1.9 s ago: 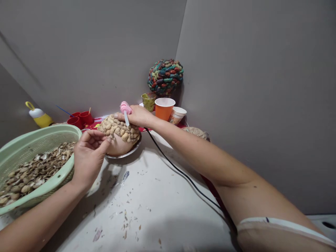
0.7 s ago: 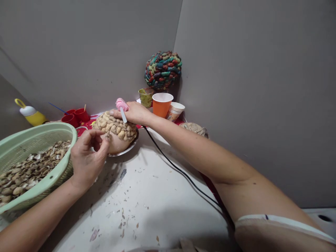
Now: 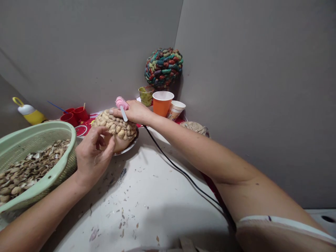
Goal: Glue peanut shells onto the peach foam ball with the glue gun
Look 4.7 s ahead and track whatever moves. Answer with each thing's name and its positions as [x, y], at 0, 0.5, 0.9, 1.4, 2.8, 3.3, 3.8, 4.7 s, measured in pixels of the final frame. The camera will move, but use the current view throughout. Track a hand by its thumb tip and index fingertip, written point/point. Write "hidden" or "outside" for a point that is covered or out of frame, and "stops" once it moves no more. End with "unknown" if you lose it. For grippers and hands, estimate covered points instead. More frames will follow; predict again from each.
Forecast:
pink hot glue gun: [121, 104] [121, 103] [121, 103] [121, 103] [121, 106] [121, 106] [122, 106] [165, 111]
left hand: [110, 138]/[109, 133] [111, 139]/[102, 131] [111, 138]/[104, 134] [113, 134]/[110, 133] [134, 204]/[146, 214] [131, 169]/[138, 152] [139, 186]/[146, 164] [113, 162]/[118, 161]
right hand: [107, 111]/[123, 116] [107, 110]/[122, 117] [108, 110]/[123, 115] [107, 110]/[122, 115] [107, 114]/[121, 117] [108, 114]/[122, 118] [108, 114]/[123, 117] [142, 116]/[144, 121]

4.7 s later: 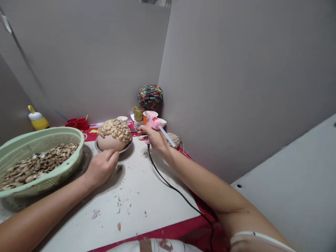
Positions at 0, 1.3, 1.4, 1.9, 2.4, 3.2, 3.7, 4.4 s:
pink hot glue gun: [153, 122] [157, 142] [157, 142] [153, 144] [155, 147] [155, 146] [182, 107] [154, 139]
left hand: [115, 157]/[118, 157] [117, 188]/[122, 186] [122, 208]/[131, 204] [127, 216]/[133, 214] [131, 213]/[138, 210] [131, 219]/[137, 214] [122, 235]/[131, 234] [62, 163]/[68, 151]
right hand: [138, 125]/[139, 129] [145, 141]/[144, 141] [145, 142]/[143, 142] [141, 144]/[139, 145] [144, 144]/[141, 150] [144, 143]/[146, 152] [169, 101]/[165, 114] [145, 140]/[139, 152]

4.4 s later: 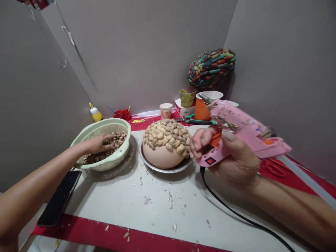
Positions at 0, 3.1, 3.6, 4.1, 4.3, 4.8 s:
pink hot glue gun: [242, 130] hidden hidden hidden [250, 150] [223, 163]
peanut shell: hidden [102, 133] [104, 129] [167, 168] [180, 173] [193, 178]
left hand: [114, 148]/[117, 139] [103, 132]/[102, 130] [104, 130]/[104, 127] [168, 171]/[167, 164] [181, 176]/[178, 166] [194, 182]/[185, 170]

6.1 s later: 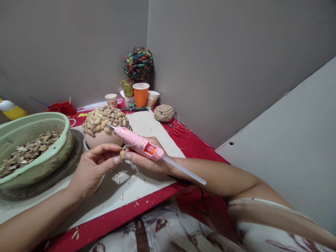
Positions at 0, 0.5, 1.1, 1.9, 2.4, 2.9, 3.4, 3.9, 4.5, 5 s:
pink hot glue gun: [138, 143] [135, 147] [135, 163] [143, 151] [135, 150] [134, 153] [140, 147] [135, 148] [138, 158] [139, 142]
left hand: [122, 160]/[119, 151] [124, 161]/[119, 155] [121, 164]/[124, 158] [119, 151]/[119, 146] [125, 158]/[120, 152] [125, 160]/[120, 153] [121, 156]/[115, 150] [120, 161]/[119, 157] [120, 163]/[118, 158] [119, 163]/[118, 163]
right hand: [122, 156]/[128, 159] [123, 160]/[132, 161] [128, 172]/[133, 166] [128, 160]/[133, 159] [121, 163]/[131, 160] [124, 166]/[129, 159] [128, 155]/[135, 159] [125, 160]/[131, 159] [127, 167]/[133, 163] unknown

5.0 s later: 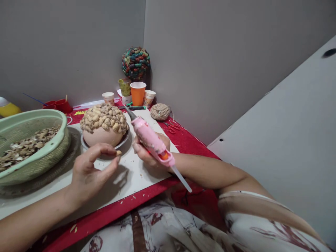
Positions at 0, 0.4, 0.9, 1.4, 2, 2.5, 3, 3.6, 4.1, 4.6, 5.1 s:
pink hot glue gun: [136, 138] [137, 128] [139, 116] [130, 136] [125, 140] [130, 129] [127, 134] [126, 133] [125, 136] [126, 137] [128, 135]
peanut shell: [119, 153] [121, 151] [109, 140] [117, 148] [118, 150] [117, 147] stops
left hand: [116, 158]/[115, 158] [120, 153]/[119, 152] [110, 145]/[105, 140] [116, 152]/[112, 147] [118, 148]/[117, 145] [117, 147]/[114, 147] [117, 147]/[114, 146] [116, 146]/[112, 144] [118, 146]/[111, 142] [117, 145]/[110, 138] [117, 147]/[107, 141]

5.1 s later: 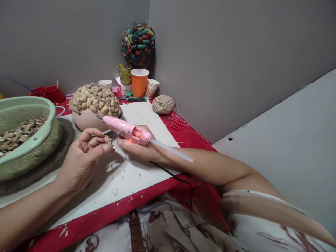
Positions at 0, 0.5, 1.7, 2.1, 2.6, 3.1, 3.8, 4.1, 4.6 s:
pink hot glue gun: [126, 130] [130, 127] [128, 142] [128, 142] [128, 140] [128, 140] [128, 139] [127, 140] [126, 143]
peanut shell: [113, 145] [104, 136] [92, 127] [92, 128] [91, 127] [91, 126] [88, 125] stops
left hand: [113, 146]/[102, 138] [101, 135]/[93, 126] [92, 130]/[78, 120] [91, 131]/[78, 121] [92, 131]/[78, 120] [89, 129]/[77, 119] [88, 127]/[73, 116] stops
right hand: [115, 144]/[123, 145] [115, 139]/[118, 136] [114, 152]/[129, 149] [115, 150]/[129, 149] [114, 148]/[131, 148] [114, 147]/[131, 148] [114, 147]/[130, 147] [114, 148]/[129, 148] [114, 150]/[128, 151]

